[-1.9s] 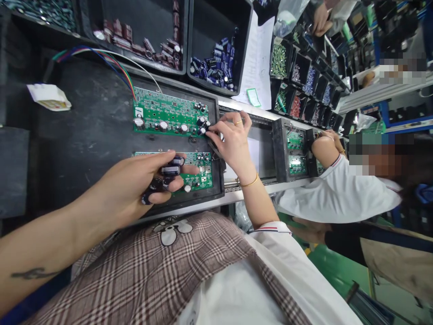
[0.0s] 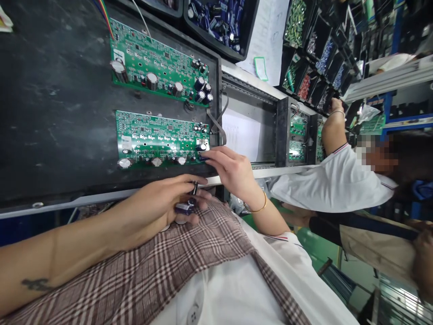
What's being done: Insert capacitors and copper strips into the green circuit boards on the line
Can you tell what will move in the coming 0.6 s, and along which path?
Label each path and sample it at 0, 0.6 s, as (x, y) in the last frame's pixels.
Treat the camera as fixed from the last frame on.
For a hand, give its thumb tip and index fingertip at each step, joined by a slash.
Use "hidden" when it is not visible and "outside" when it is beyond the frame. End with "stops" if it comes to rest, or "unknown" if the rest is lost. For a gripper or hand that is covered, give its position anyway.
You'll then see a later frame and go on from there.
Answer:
handful of blue capacitors: (186, 202) (177, 209)
left hand: (200, 185)/(208, 184) (203, 174)/(204, 197)

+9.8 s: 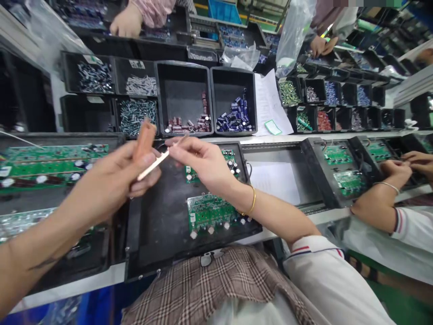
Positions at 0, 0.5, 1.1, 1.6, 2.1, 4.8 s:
bunch of copper strips: (145, 144) (152, 162) (159, 180) (158, 180) (167, 186) hidden
copper strip: (160, 160) (210, 155) (209, 163) (207, 162) (206, 165) (210, 163)
right hand: (165, 144)/(168, 154) (210, 153)/(210, 150) (220, 158)/(214, 163) (203, 166)/(197, 167) (204, 166)/(199, 166) (211, 223)/(212, 227)

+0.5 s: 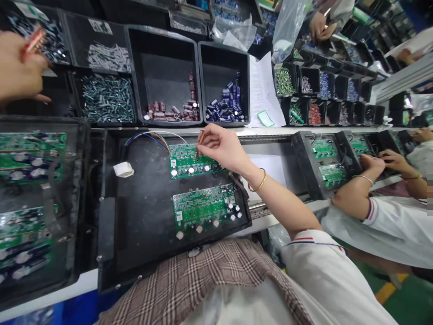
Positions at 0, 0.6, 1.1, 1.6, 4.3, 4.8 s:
bunch of copper strips: (123, 159) (135, 181) (135, 180) (147, 186) hidden hidden
copper strip: (198, 150) (198, 158) (195, 158) (194, 161) (199, 157) (199, 157)
right hand: (198, 148)/(198, 144) (210, 153)/(203, 158) (190, 161)/(184, 162) (192, 162)/(186, 162) (200, 223)/(201, 227) (266, 252)/(258, 248)

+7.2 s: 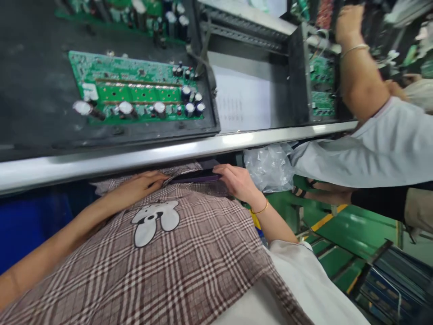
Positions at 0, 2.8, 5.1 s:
black tray with two circuit boards: (78, 45) hidden outside
black tray with two circuit boards: (319, 86) (277, 83) (103, 77)
dark purple smartphone: (196, 177) (219, 67) (219, 67)
right hand: (221, 178)/(213, 176) (240, 99)/(255, 111) outside

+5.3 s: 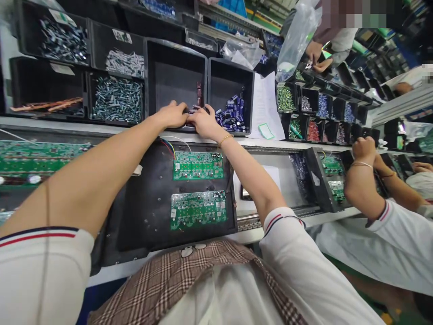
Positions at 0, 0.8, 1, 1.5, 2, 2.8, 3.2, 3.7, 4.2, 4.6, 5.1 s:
handful of brown capacitors: (184, 115) (157, 154) (138, 181) (158, 216) (166, 218) (164, 213) (163, 212) (162, 212) (153, 241) (177, 212) (170, 205)
brown capacitor: hidden hidden (157, 197) (157, 197) (157, 197) (157, 197) (157, 197) (157, 197) (111, 187) (170, 178) (173, 177)
right hand: (195, 122)/(188, 125) (211, 175)/(203, 175) (207, 174)/(204, 173) (206, 173)/(206, 172) (201, 177)/(204, 174) (180, 168)/(176, 172) (179, 169)/(173, 169) (176, 170)/(173, 169) (142, 181)/(138, 180) (191, 172)/(188, 175) (189, 175)/(188, 176)

